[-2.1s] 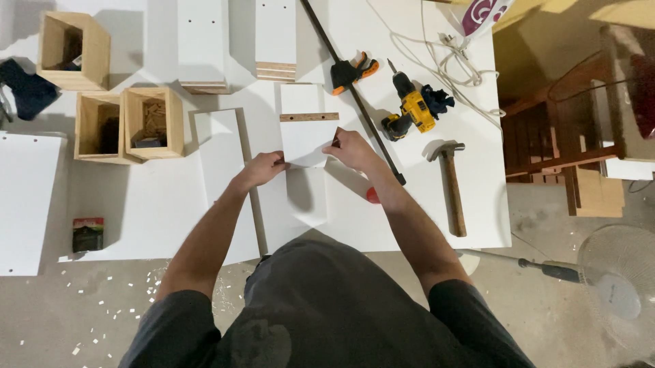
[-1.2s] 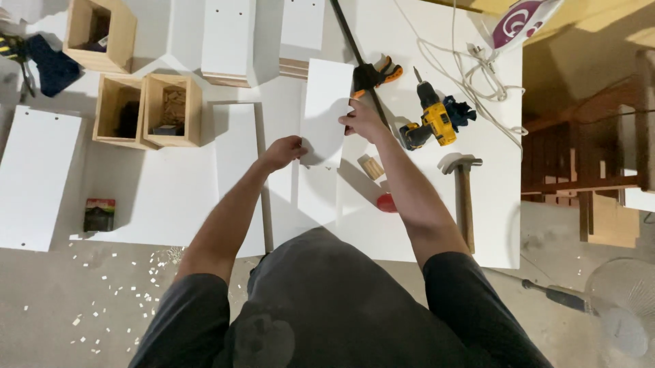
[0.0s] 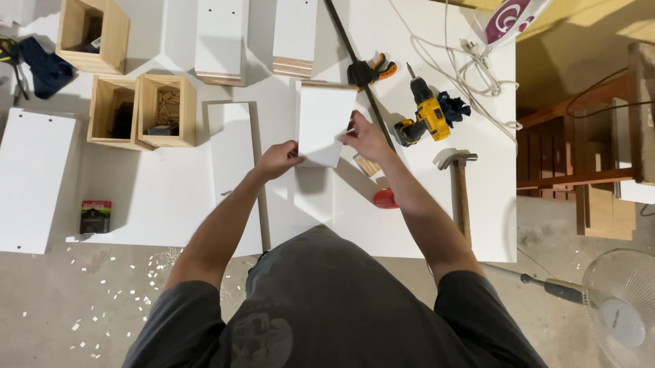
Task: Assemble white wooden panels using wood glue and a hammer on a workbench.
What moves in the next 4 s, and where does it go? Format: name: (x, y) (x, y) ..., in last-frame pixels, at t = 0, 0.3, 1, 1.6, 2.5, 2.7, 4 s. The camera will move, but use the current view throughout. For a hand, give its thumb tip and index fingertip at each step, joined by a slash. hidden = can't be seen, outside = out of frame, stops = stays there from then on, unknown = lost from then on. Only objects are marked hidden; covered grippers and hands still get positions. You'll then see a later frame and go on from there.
short white panel with drilled edge: (324, 125) (327, 148) (327, 145) (324, 143) (322, 150) (324, 150) (323, 145)
right hand: (338, 137)/(344, 122) (337, 157)/(348, 156) (336, 158)/(353, 158) (334, 154)/(350, 150) (334, 159)/(348, 156) stops

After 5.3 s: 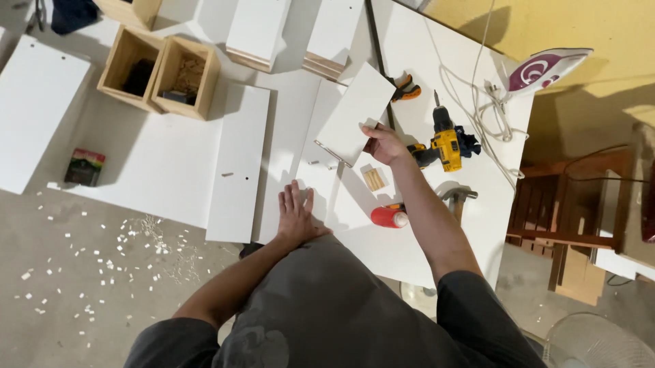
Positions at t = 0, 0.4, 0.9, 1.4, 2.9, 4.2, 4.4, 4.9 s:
short white panel with drilled edge: (355, 114) (356, 122) (363, 113) (360, 109) (358, 123) (345, 152) (344, 149) (339, 134)
long white panel with two dowels: (320, 166) (316, 172) (315, 176) (314, 178) (311, 175) (308, 184) stops
left hand: (331, 235)/(310, 191) (321, 229)/(304, 193) (333, 227)/(310, 193) (333, 222)/(309, 194) (310, 230)/(298, 196) (328, 152)/(327, 143) (327, 151)/(326, 143) (316, 142)/(316, 129)
right hand: (361, 125)/(362, 121) (364, 134)/(366, 131) (365, 128)/(368, 125) (362, 126)/(366, 119) (369, 141)/(368, 139) (357, 148)/(359, 146) (357, 145)/(358, 142) (337, 162)/(345, 157)

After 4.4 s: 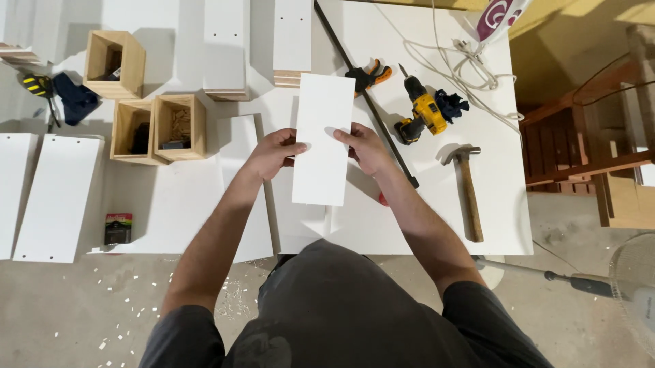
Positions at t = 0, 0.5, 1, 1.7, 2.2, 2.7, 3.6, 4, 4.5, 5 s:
short white panel with drilled edge: (322, 139) (319, 129) (316, 142) (314, 148) (311, 171) (313, 179) (318, 159) (319, 132) (314, 124) (313, 128)
left hand: (308, 146)/(306, 139) (301, 144)/(299, 133) (298, 157)/(297, 147) (295, 162)/(294, 153) (300, 172)/(296, 162) (287, 178)/(293, 172) (286, 159)/(292, 157) (301, 147)/(292, 140) (302, 132)/(295, 128) (301, 135)/(295, 133)
right hand: (331, 131)/(335, 129) (324, 154)/(331, 148) (324, 162)/(334, 160) (322, 166)/(332, 163) (325, 176)/(327, 171) (340, 173)/(341, 174) (351, 156)/(346, 153) (322, 159)/(337, 151) (321, 143)/(330, 134) (321, 150)/(330, 143)

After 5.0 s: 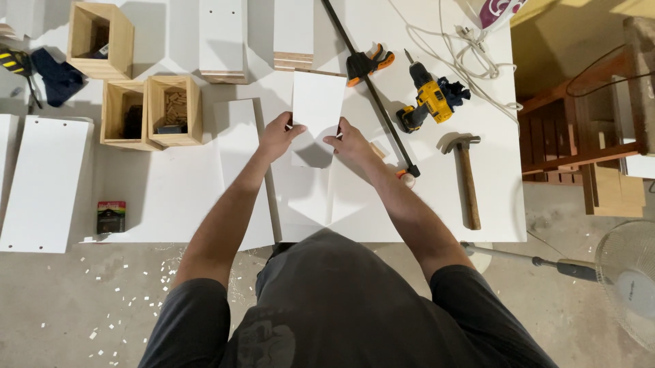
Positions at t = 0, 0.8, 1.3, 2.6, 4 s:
short white panel with drilled edge: (316, 117) (311, 155) (317, 155) (305, 145) (313, 152)
left hand: (304, 124)/(297, 121) (301, 163)/(285, 157) (305, 164)/(289, 156) (306, 156)/(306, 148) (312, 158)/(309, 130)
right hand: (325, 139)/(334, 132) (318, 165)/(334, 165) (322, 162)/(344, 171) (263, 112)/(285, 98) (367, 172)/(370, 163)

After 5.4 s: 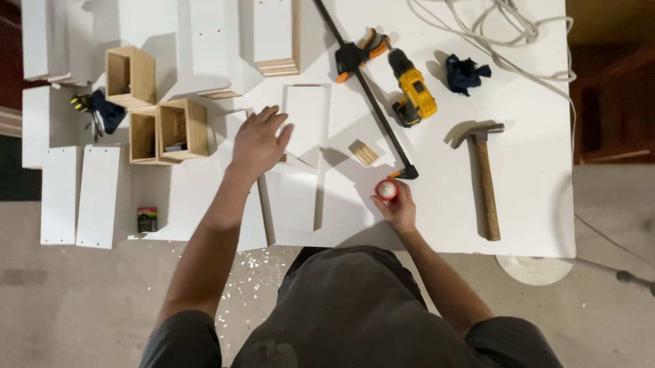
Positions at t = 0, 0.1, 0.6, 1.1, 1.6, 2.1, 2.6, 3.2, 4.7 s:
red glue bottle: (387, 191) (384, 195) (286, 226) (232, 227) (267, 205) (213, 195) (209, 134) stops
left hand: (291, 126)/(286, 116) (287, 124)/(275, 108) (262, 233)/(264, 209) (256, 238)/(256, 204) (250, 202)/(251, 193) (235, 173)/(226, 145) (249, 166)/(245, 152) stops
right hand: (371, 199)/(389, 178) (371, 204)/(389, 185) (296, 247)/(309, 217) (276, 230)/(273, 212) (288, 208)/(306, 178) (263, 198)/(284, 146) (222, 131)/(237, 104) (219, 134)/(230, 111) (217, 137)/(227, 117)

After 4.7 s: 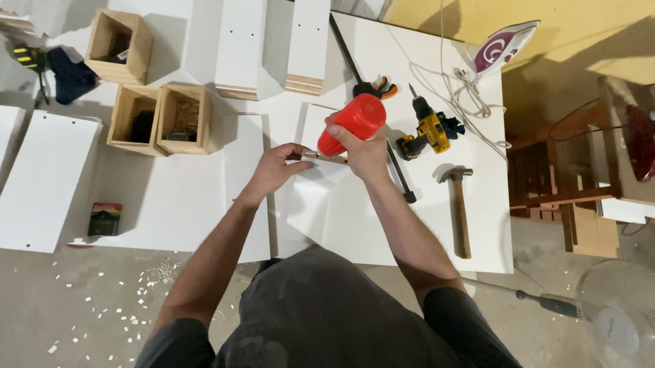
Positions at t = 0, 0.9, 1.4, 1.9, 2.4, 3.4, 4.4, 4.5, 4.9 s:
red glue bottle: (351, 125) (378, 132) (393, 134) (380, 131) (383, 133) (351, 195) (155, 203) stops
long white panel with one dowel: (244, 182) (244, 182) (244, 182) (244, 182) (244, 182) (244, 182) (244, 182) (244, 182) (238, 195)
left hand: (314, 166)/(310, 152) (312, 165)/(309, 151) (312, 165)/(308, 151) (312, 165)/(308, 151) (311, 165)/(308, 151) (314, 230)/(302, 198) (178, 234)/(171, 242) (218, 250)/(208, 256) (233, 250)/(227, 249)
right hand: (324, 129)/(339, 114) (358, 134)/(376, 115) (372, 135)/(393, 118) (360, 134)/(377, 115) (361, 135)/(380, 116) (378, 171)/(348, 181) (256, 260)/(271, 258) (254, 263)/(268, 258) (240, 254)/(256, 249)

